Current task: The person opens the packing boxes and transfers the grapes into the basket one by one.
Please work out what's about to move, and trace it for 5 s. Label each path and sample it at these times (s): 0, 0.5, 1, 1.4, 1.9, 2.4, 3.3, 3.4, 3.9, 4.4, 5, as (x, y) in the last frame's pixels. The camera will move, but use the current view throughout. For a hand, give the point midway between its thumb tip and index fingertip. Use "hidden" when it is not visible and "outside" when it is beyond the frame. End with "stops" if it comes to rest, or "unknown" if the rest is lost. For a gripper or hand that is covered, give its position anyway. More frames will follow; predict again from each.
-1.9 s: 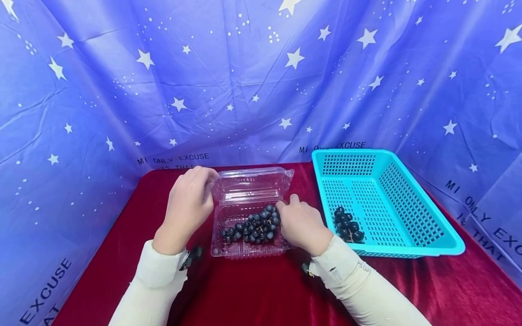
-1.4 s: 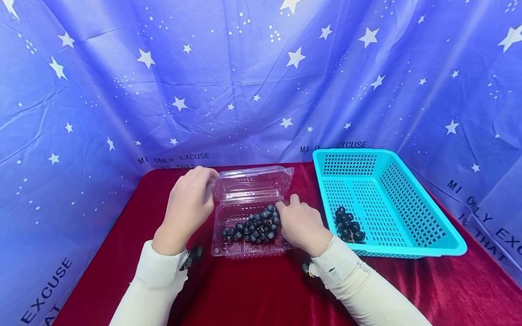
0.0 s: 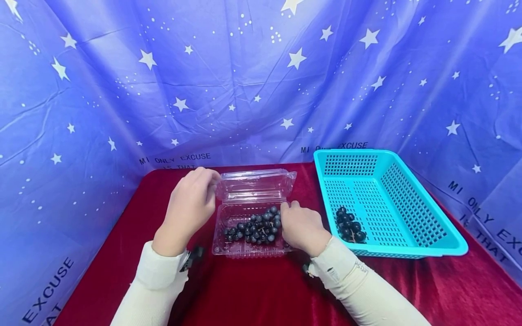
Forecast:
large bunch of dark grapes: (258, 228) (259, 229) (259, 229) (258, 229) (257, 229) (257, 230) (261, 230) (261, 229) (264, 227) (267, 224) (271, 220)
right hand: (293, 220) (297, 220) (295, 219) (290, 214) (286, 215) (284, 216) (283, 214) (283, 213) (285, 209) (286, 205) (289, 199)

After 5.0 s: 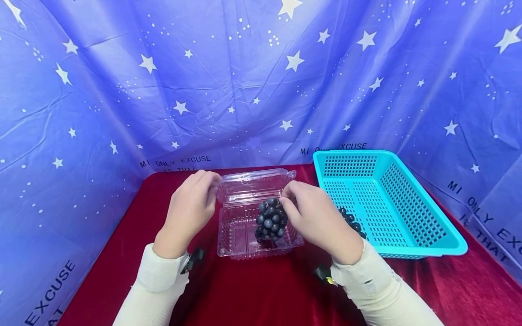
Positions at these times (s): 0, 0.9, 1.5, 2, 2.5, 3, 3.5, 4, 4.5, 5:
large bunch of dark grapes: (271, 221) (275, 213) (280, 211) (284, 206) (290, 200) (298, 193) (307, 188) (316, 184) (326, 179) (335, 176)
right hand: (289, 200) (294, 193) (300, 189) (307, 184) (314, 179) (325, 173) (335, 167) (347, 163) (358, 157) (371, 153)

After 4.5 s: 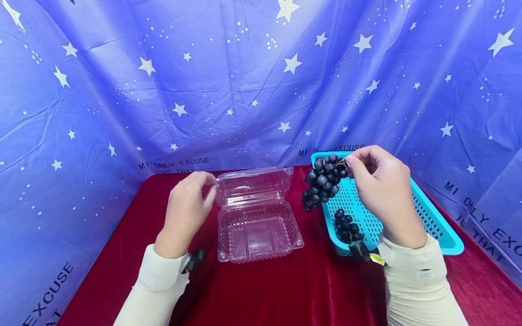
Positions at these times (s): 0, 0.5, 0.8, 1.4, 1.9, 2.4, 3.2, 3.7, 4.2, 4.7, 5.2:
large bunch of dark grapes: (324, 180) (333, 176) (338, 174) (348, 171) (355, 170) (358, 171) (357, 177) (357, 180) (361, 187) (365, 199) (366, 211)
right hand: (355, 158) (368, 154) (374, 153) (388, 150) (394, 149) (395, 152) (389, 156) (385, 161) (387, 166) (385, 176) (389, 190)

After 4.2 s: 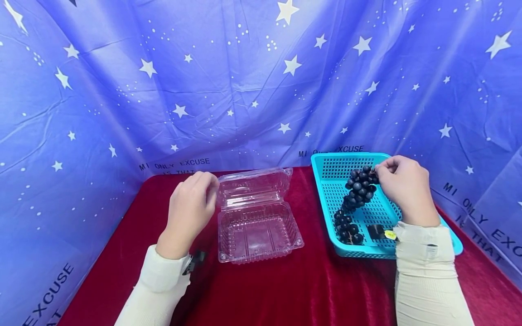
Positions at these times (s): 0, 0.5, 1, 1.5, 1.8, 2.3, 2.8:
large bunch of dark grapes: (360, 187) (365, 199) (365, 212) (369, 219) (373, 223) (373, 229) (373, 229)
right hand: (386, 167) (384, 177) (389, 191) (398, 197) (390, 201) (393, 197) unknown

